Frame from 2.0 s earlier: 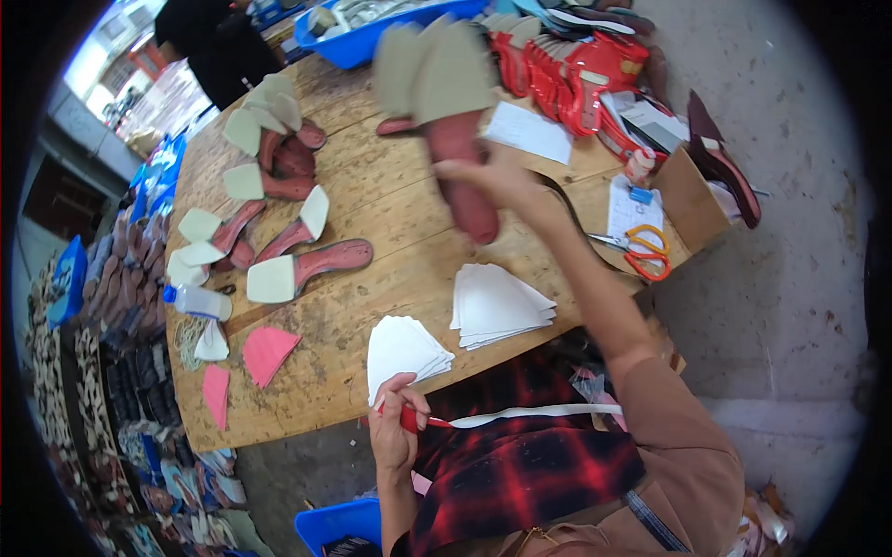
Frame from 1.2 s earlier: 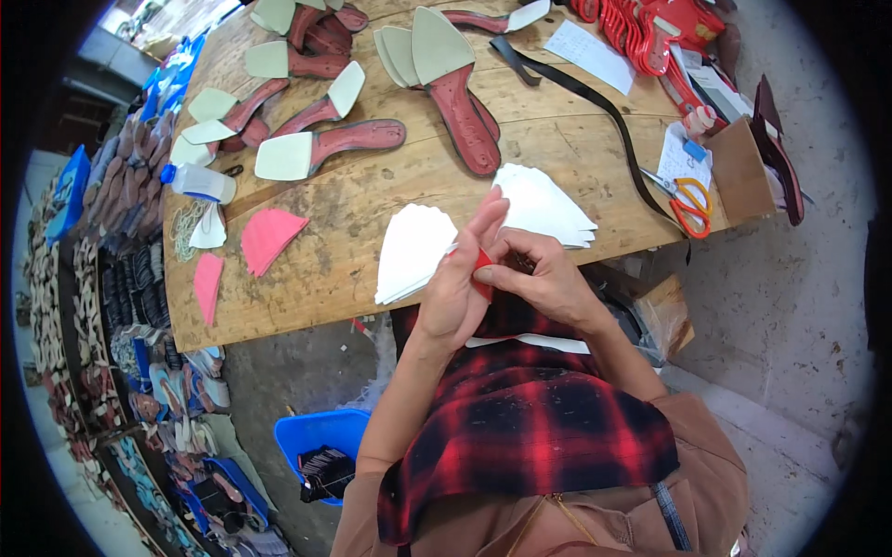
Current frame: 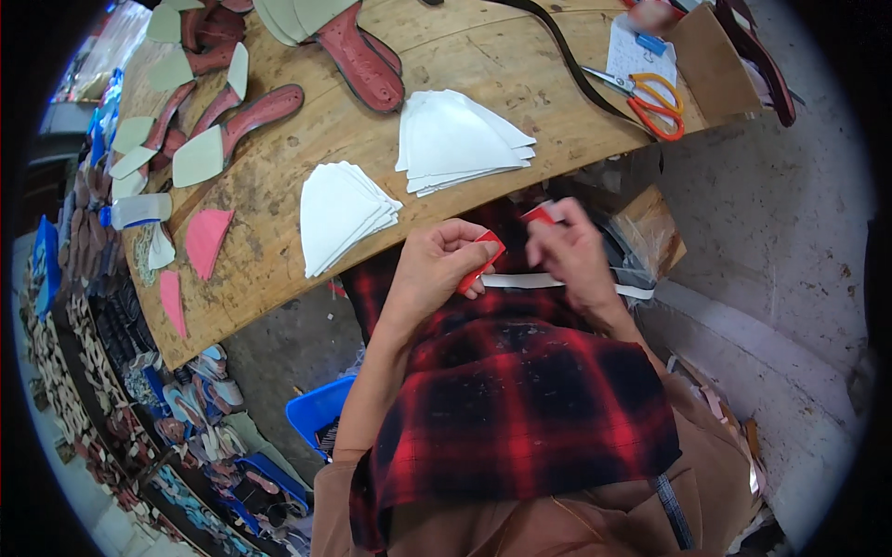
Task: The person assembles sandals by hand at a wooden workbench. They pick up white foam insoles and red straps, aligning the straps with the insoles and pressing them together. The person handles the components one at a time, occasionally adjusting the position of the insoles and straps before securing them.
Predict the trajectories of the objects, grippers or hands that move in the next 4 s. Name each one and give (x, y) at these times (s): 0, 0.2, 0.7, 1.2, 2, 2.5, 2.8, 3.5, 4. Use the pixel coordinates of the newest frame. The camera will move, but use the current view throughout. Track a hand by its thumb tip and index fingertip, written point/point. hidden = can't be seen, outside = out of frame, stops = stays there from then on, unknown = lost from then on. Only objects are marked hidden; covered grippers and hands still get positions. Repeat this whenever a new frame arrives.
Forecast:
red insole with pointed cream toe: (346, 42) (346, 42) (357, 30) (328, 5) (177, 148) (424, 219) (427, 223) (464, 166) (505, 266)
long red strap with white backing: (523, 280) (525, 285) (689, 205) (642, 172) (466, 177) (462, 178) (469, 182) (562, 273) (531, 225)
small black thread snips: hidden (600, 225) hidden hidden hidden (491, 158) (501, 161) hidden hidden
left hand: (492, 245)/(492, 242) (517, 219)/(524, 202) (339, 4)/(305, 2) outside (111, 149)/(102, 136) (380, 175)/(378, 150) (385, 174)/(382, 148) (429, 130)/(409, 78) (462, 340)/(443, 250)
right hand: (549, 214)/(543, 218) (598, 210)/(572, 189) (840, 274)/(838, 258) (662, 146)/(651, 133) (487, 180)/(466, 137) (456, 153)/(453, 153) (463, 151)/(459, 155) (502, 97)/(515, 118) (573, 163)/(561, 150)

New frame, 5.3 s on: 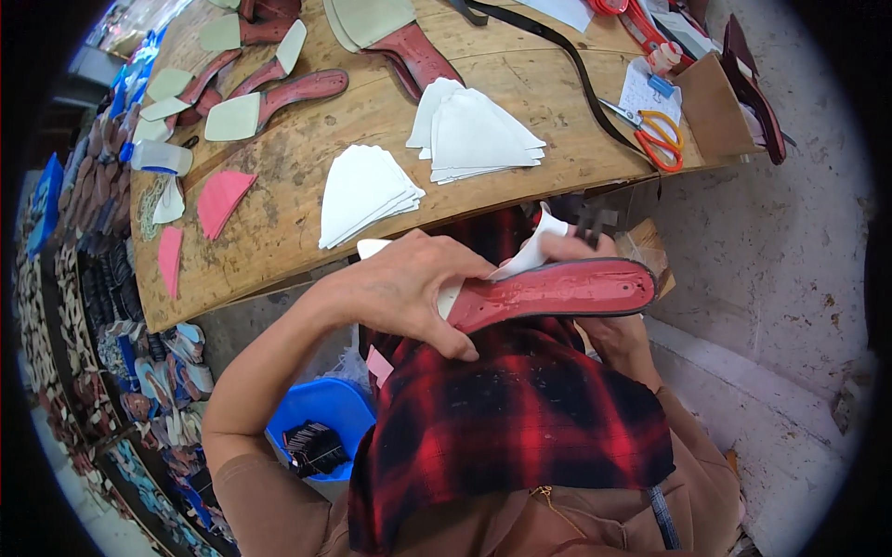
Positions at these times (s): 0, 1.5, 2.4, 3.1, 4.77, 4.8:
red insole with pointed cream toe: (516, 295) (487, 265) (500, 298) (486, 302) (507, 230) (506, 235)
long red strap with white backing: (537, 244) (516, 207) (526, 214) (516, 213) (657, 229) (652, 231)
small black thread snips: (591, 230) (572, 188) hidden (570, 187) (612, 184) (608, 200)
left hand: (461, 356)/(487, 278) (492, 332)/(489, 273) (481, 292)/(487, 301) (455, 329)/(454, 276) (526, 107)/(513, 83) (522, 113)/(511, 90)
right hand: (564, 218)/(541, 238) (541, 179)/(525, 196) (570, 183)/(549, 202) (547, 180)/(516, 206) (580, 145)/(563, 129) (575, 170)/(558, 154)

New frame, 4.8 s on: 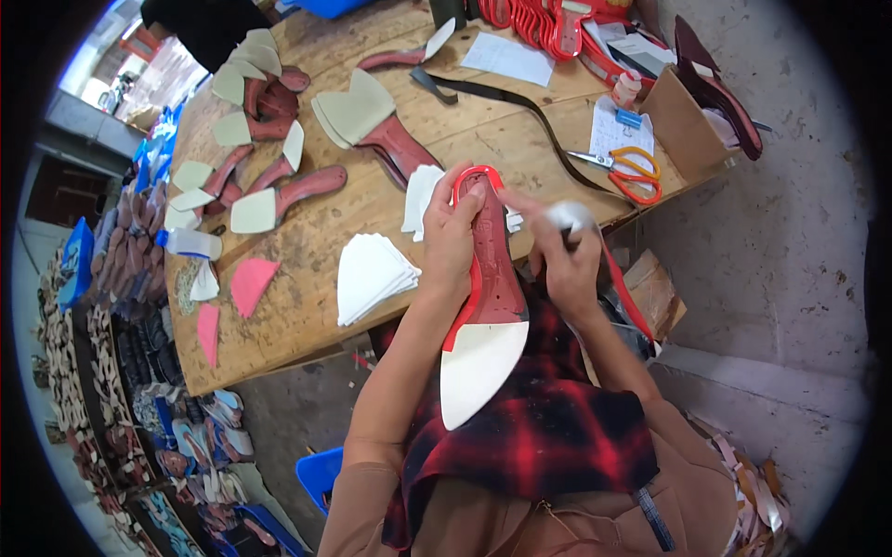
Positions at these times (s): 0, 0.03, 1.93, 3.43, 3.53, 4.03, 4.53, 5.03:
red insole with pointed cream toe: (488, 295) (489, 299) (530, 265) (468, 229) (461, 231) (478, 308) (462, 316) (417, 288)
long red strap with white backing: (613, 272) (609, 275) (563, 191) (525, 134) (564, 201) stops
small black thread snips: (569, 240) (566, 255) (618, 189) (540, 167) hidden hidden hidden (463, 237)
left hand: (486, 186)/(477, 164) (485, 191)/(476, 169) (526, 316)/(519, 248) (476, 286)/(474, 203) (474, 272)/(455, 196) (456, 295)/(459, 276) (447, 306)/(450, 266) (375, 255)/(400, 260)
right hand: (533, 211)/(518, 200) (532, 235)/(517, 223) (572, 182)/(577, 193) (532, 157)/(519, 147) (509, 190)/(495, 169) (493, 262)/(486, 250) (467, 276)/(451, 265) (439, 244)/(436, 226)

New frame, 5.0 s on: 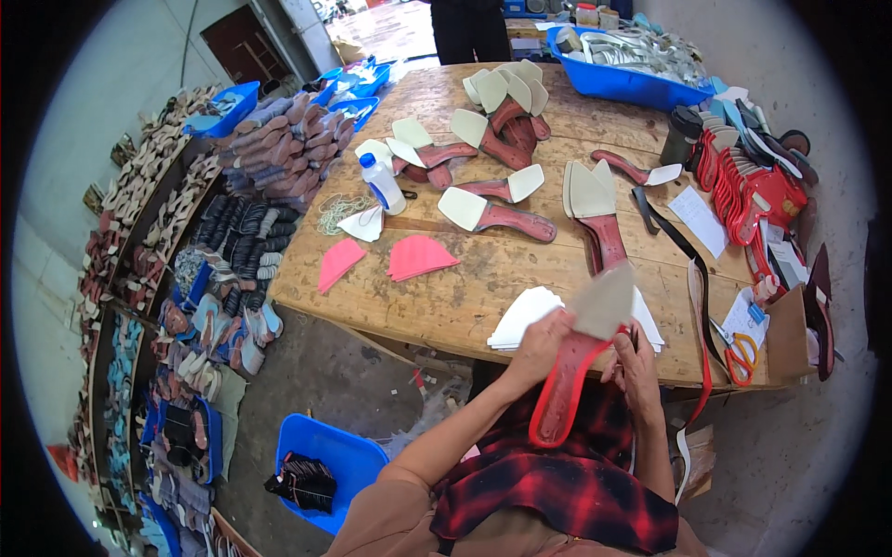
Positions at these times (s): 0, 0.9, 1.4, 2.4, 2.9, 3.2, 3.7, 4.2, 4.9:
red insole with pointed cream toe: (578, 355) (566, 275) (591, 318) (542, 351) (559, 364) (573, 350) (547, 339) (480, 289) (466, 290)
small black thread snips: (631, 338) (598, 374) (615, 367) (618, 354) (607, 353) (621, 346) (644, 333) hidden hidden
fanned stack of white toe covers with red undersides: (644, 320) (644, 320) (644, 320) (619, 309) (622, 310) (618, 308) (613, 312) (620, 317) (622, 318)
left hand: (574, 313)/(577, 328) (588, 282)/(581, 277) (588, 291)/(612, 294) (534, 347)/(552, 341) (552, 358)/(562, 347) (568, 356)/(576, 341) (543, 320)/(551, 311) (495, 276)/(488, 271) (384, 228)/(367, 226)
right hand: (618, 334)/(613, 319) (592, 361)/(600, 358) (601, 346)/(586, 343) (621, 351)/(621, 339) (616, 349)/(618, 346) (627, 325)/(631, 321) (633, 326)/(631, 325) (684, 324)/(670, 325) (658, 341)/(658, 340)

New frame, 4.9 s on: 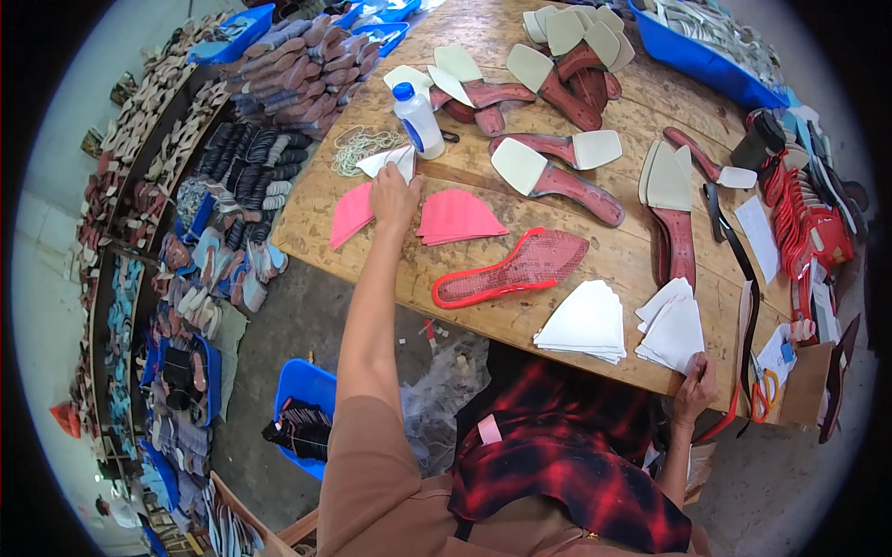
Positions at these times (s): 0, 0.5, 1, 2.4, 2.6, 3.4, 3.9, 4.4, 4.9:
small black thread snips: hidden hidden (692, 369) (715, 344) stops
small bunch of white triangular pieces with red undersides: (389, 163) (391, 165) (384, 160) (421, 314) (448, 328) (501, 350) (504, 347) (501, 345) (514, 352)
left hand: (416, 173)/(395, 169) (391, 168)/(386, 175) (398, 172)/(390, 176) (364, 329)/(369, 304) (389, 341)/(393, 314) (441, 351)/(449, 326) (447, 347)/(457, 324) (449, 345)/(459, 325) (466, 348)/(476, 327)
right hand: (700, 361)/(699, 358) (700, 362)/(702, 357) (689, 362)/(696, 355) (699, 341)/(696, 339) (699, 339)/(695, 335) (698, 340)/(696, 339) stops

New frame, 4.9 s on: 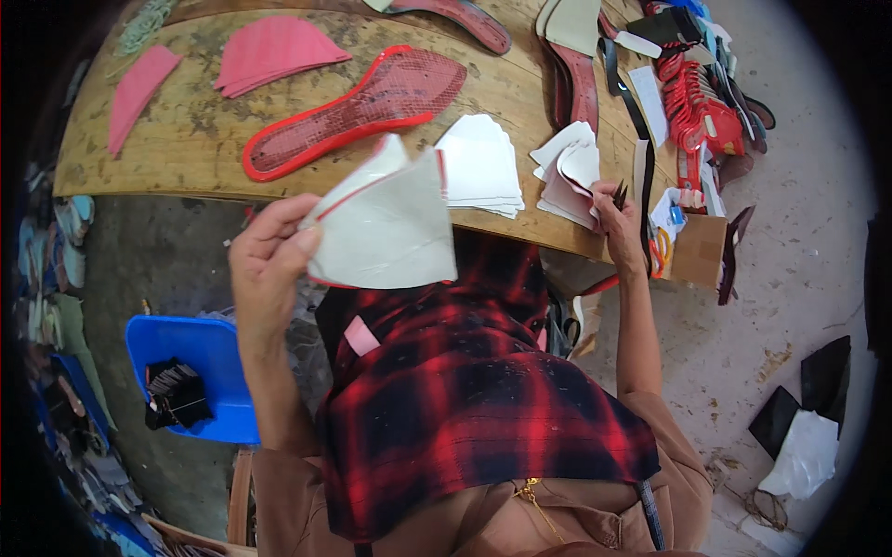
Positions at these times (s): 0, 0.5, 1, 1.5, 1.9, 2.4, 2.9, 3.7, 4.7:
small black thread snips: (619, 198) (593, 224) (557, 259) (507, 249) (509, 253) (513, 267) (513, 267) (493, 286) hidden
small bunch of white triangular pieces with red undersides: (386, 223) (465, 268) (499, 256) (494, 259) (499, 258) (488, 269) (493, 257) (476, 280) (284, 181)
left hand: (308, 235)/(315, 199) (409, 258)/(415, 232) (478, 256)/(480, 227) (485, 256)/(492, 239) (490, 262)/(494, 247) (480, 269)/(487, 249) (473, 269)/(483, 239) (472, 256)/(476, 256) (213, 178)/(218, 153)
right hand: (597, 192)/(594, 193) (587, 234)/(580, 195) (537, 248)/(522, 250) (510, 263)/(507, 243) (506, 267)/(510, 250) (524, 258)/(505, 259) (504, 266)/(499, 258) (479, 290)/(482, 276) (499, 290)/(500, 290)

